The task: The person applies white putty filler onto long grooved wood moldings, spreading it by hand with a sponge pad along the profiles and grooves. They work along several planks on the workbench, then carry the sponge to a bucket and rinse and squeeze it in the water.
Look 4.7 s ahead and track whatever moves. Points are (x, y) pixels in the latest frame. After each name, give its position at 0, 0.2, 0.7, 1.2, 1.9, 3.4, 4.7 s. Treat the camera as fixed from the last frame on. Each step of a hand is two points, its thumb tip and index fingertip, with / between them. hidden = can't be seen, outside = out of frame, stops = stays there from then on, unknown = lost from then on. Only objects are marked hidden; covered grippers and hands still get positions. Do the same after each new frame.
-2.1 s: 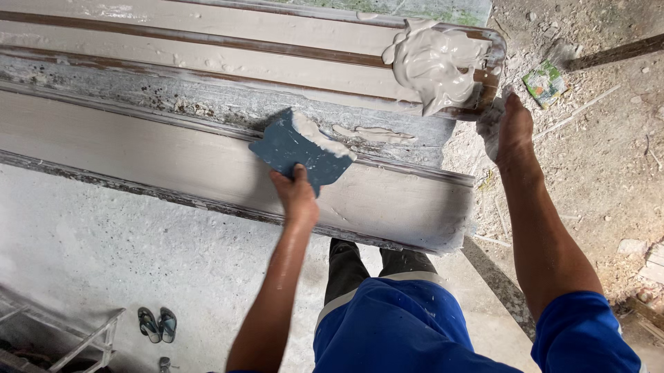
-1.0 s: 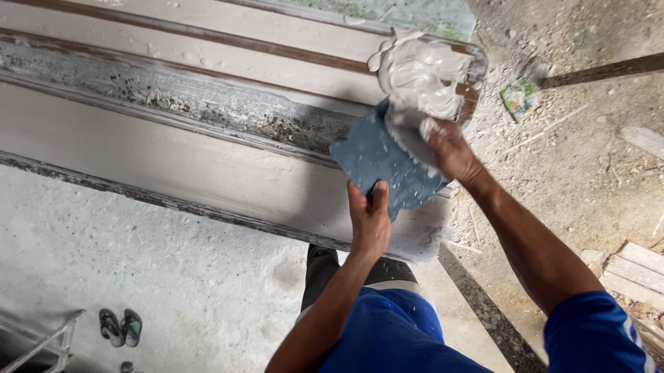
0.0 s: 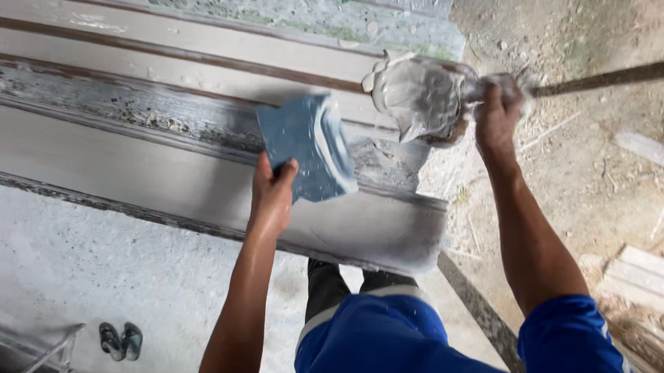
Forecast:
blue-gray plastic putty scraper: (307, 145) (333, 181) (412, 175) (454, 193) (276, 184) (240, 166) (144, 207)
left hand: (295, 162)/(285, 147) (325, 197)/(318, 189) (410, 194)/(397, 189) (444, 213)/(435, 204) (272, 208)/(265, 202) (223, 188)/(221, 176) (126, 232)/(127, 218)
right hand: (492, 87)/(479, 95) (486, 145)/(472, 157) (453, 150)/(437, 154) (528, 64)/(520, 87) (469, 88)/(463, 100) (373, 136)/(378, 121) (290, 81)/(303, 44)

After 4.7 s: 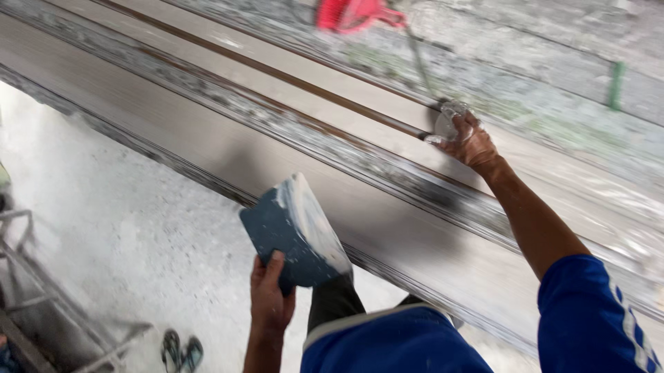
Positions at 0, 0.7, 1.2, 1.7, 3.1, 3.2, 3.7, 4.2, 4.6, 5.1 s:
blue-gray plastic putty scraper: (295, 233) (164, 137) (98, 108) (59, 74) (138, 17) (126, 12) (142, 22) (157, 12) (140, 4) outside
left hand: (276, 254)/(276, 240) (141, 146)/(151, 138) (75, 123)/(86, 119) (38, 86)/(51, 83) outside outside (142, 4)/(143, 6) (131, 10)/outside (149, 22)/outside (50, 9)/outside
right hand: (432, 143)/(451, 113) (250, 41)/(256, 5) (155, 13)/outside (138, 43)/(145, 42) outside/(142, 4) outside (147, 0)/(149, 9) (163, 6)/(163, 11) (190, 43)/(198, 34) (157, 19)/(171, 16)

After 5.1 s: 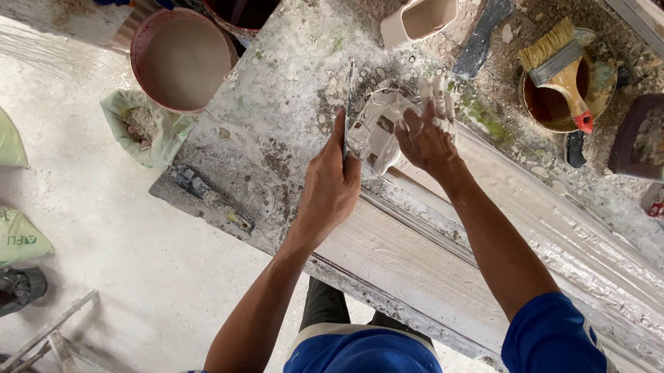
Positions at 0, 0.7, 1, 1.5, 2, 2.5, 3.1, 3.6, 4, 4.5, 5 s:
blue-gray plastic putty scraper: (347, 116) (346, 112) (356, 118) (422, 123) (418, 120) (428, 125) (451, 136) (514, 191) (578, 222) (638, 264) (663, 311)
left hand: (352, 154)/(337, 107) (346, 158)/(334, 117) (352, 166)/(346, 124) (443, 162)/(422, 118) (444, 150)/(415, 116) (448, 152)/(423, 113) (466, 166)/(438, 132) (529, 219)/(493, 180) (595, 253)/(558, 209) (659, 294)/(616, 247) outside/(636, 296)
right hand: (399, 124)/(404, 112) (414, 90)/(425, 65) (433, 48)/(442, 47) (434, 128)/(420, 122) (437, 128)/(416, 116) (431, 110)/(410, 103) (415, 159)/(414, 133) (462, 198)/(465, 170) (509, 212)/(515, 196) (569, 251)/(570, 232) (575, 286)/(571, 264)

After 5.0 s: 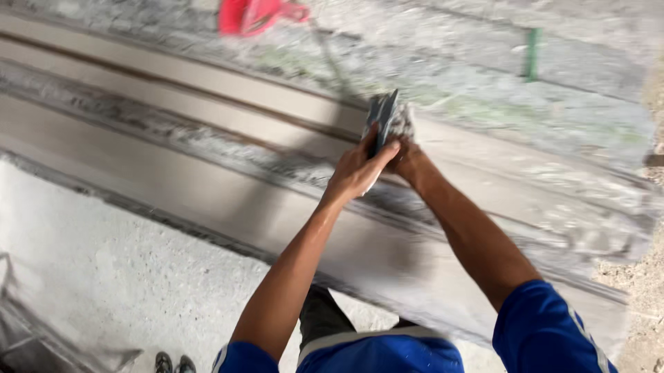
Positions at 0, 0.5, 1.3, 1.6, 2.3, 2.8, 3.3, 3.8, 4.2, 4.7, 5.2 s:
blue-gray plastic putty scraper: (381, 124) (522, 187) (639, 223) (550, 208) (204, 195) (66, 160) (45, 62) (91, 67) (16, 19) outside (68, 35)
left hand: (398, 148)/(374, 125) (555, 221)/(505, 185) (649, 269)/(623, 222) (524, 216)/(519, 207) (189, 214)/(200, 196) (55, 184)/(63, 167) (46, 89)/(64, 90) (72, 78)/(91, 74) (4, 36)/(25, 41) outside (81, 62)/(65, 35)
right hand: (377, 158)/(372, 136) (478, 219)/(475, 190) outside/(635, 185) (628, 140)/(616, 143) (406, 80)/(397, 79) (171, 57)/(167, 53) outside/(82, 24) outside (75, 19)/(92, 46) (93, 27)/(92, 30) (103, 77)/(89, 54)

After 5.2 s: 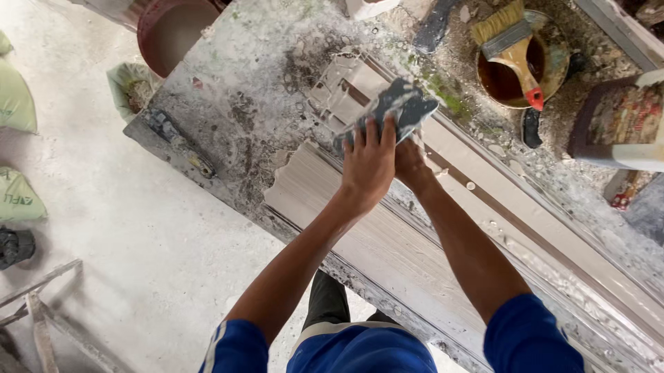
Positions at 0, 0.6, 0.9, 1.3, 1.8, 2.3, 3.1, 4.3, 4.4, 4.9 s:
blue-gray plastic putty scraper: (389, 116) (381, 97) (391, 114) (432, 157) (485, 197) (561, 250) (650, 332) outside outside (636, 371)
left hand: (388, 151)/(386, 114) (391, 131)/(371, 98) (403, 147)/(380, 117) (448, 193)/(420, 159) (499, 236)/(488, 207) (565, 281)/(579, 273) outside/(628, 322) outside outside outside
right hand: (366, 149)/(366, 120) (355, 137)/(346, 105) (392, 134)/(370, 114) (443, 154)/(418, 140) (439, 215)/(438, 191) (499, 249)/(502, 228) (580, 323)/(574, 299) outside outside outside

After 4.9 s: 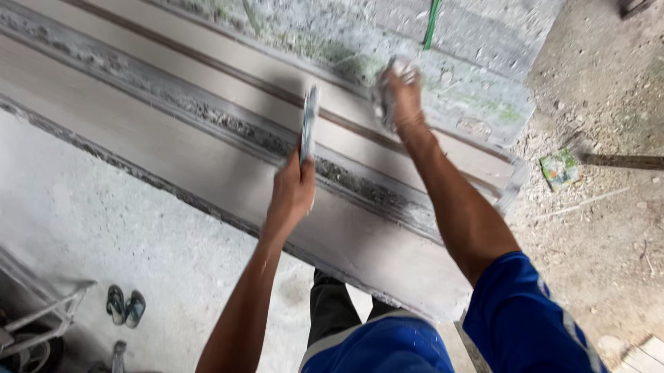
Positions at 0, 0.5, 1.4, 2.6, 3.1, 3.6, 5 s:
blue-gray plastic putty scraper: (309, 126) (316, 94) (530, 226) (451, 110) (645, 193) (402, 141) outside
left hand: (309, 162)/(302, 144) (331, 123)/(314, 93) (532, 266)/(527, 222) (433, 99)/(431, 92) (568, 206)/(584, 201) (375, 158)/(377, 157) outside
right hand: (389, 74)/(393, 70) (330, 140)/(336, 91) (525, 234)/(495, 220) (531, 225)/(494, 207) (651, 182)/(624, 159) (650, 120)/(609, 141) outside/(196, 1)

